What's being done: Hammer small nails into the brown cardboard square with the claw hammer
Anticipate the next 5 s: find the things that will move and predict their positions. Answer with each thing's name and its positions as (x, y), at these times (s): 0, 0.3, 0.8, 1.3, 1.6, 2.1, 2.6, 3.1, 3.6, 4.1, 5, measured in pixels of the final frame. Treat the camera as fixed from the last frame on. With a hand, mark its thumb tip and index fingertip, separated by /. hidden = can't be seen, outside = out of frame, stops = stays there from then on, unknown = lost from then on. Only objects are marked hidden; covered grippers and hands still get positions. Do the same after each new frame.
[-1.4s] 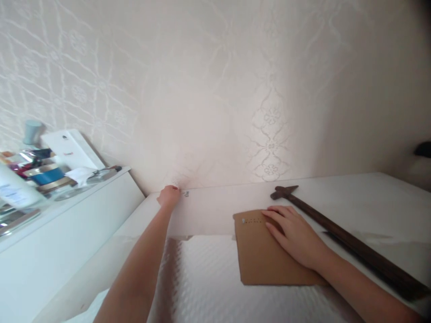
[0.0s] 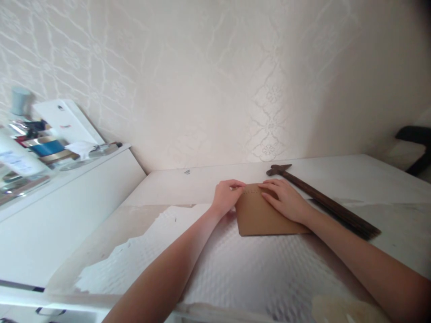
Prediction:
hammer with dark wooden handle: (317, 196) (317, 196) (317, 196) (317, 196) (316, 192) (301, 184) (296, 186) stops
small metal nail: (234, 188) (244, 192) stops
left hand: (241, 189)/(246, 187) (243, 192)/(248, 190) (244, 192)/(248, 191) (244, 193)/(249, 192) (243, 188)/(248, 193) (237, 177)/(246, 186) stops
right hand: (264, 194)/(258, 188) (265, 194)/(258, 189) (274, 186)/(269, 180) (283, 185)/(280, 177) (297, 183)/(295, 177) (285, 179)/(277, 166) (282, 185)/(268, 177) stops

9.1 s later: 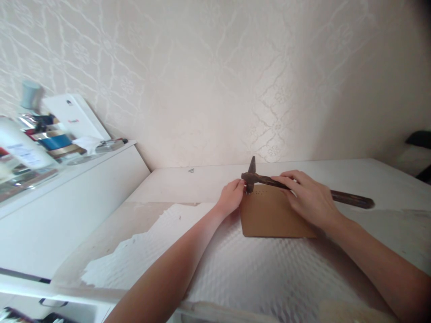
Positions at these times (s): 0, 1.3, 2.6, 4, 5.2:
hammer with dark wooden handle: (305, 188) (304, 188) (337, 197) (337, 201) (337, 201)
left hand: (242, 181)/(248, 189) (243, 181)/(248, 189) (240, 180)/(246, 183) (190, 171)/(190, 170) (198, 169)/(197, 169)
right hand: (289, 187)/(273, 180) (287, 186)/(273, 179) (312, 182)/(312, 174) unknown

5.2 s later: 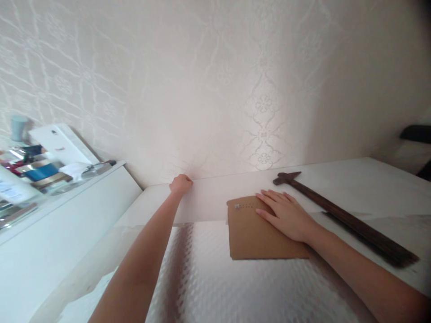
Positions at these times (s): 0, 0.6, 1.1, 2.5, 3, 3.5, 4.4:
hammer with dark wooden handle: (335, 211) (335, 211) (335, 211) (335, 208) (337, 204) (295, 198) (295, 199)
small metal nail: hidden (216, 181) (230, 200) (241, 204) stops
left hand: (191, 183)/(190, 183) (219, 184)/(218, 182) (238, 200)/(244, 199) (240, 197)/(245, 206) (237, 192)/(244, 202) (231, 186)/(244, 199) (231, 186)/(243, 197)
right hand: (257, 210)/(257, 196) (257, 209)/(256, 195) (257, 209)/(256, 196) (296, 190)/(296, 181) (303, 186)/(301, 174) (277, 196)/(262, 187) (276, 196)/(263, 187)

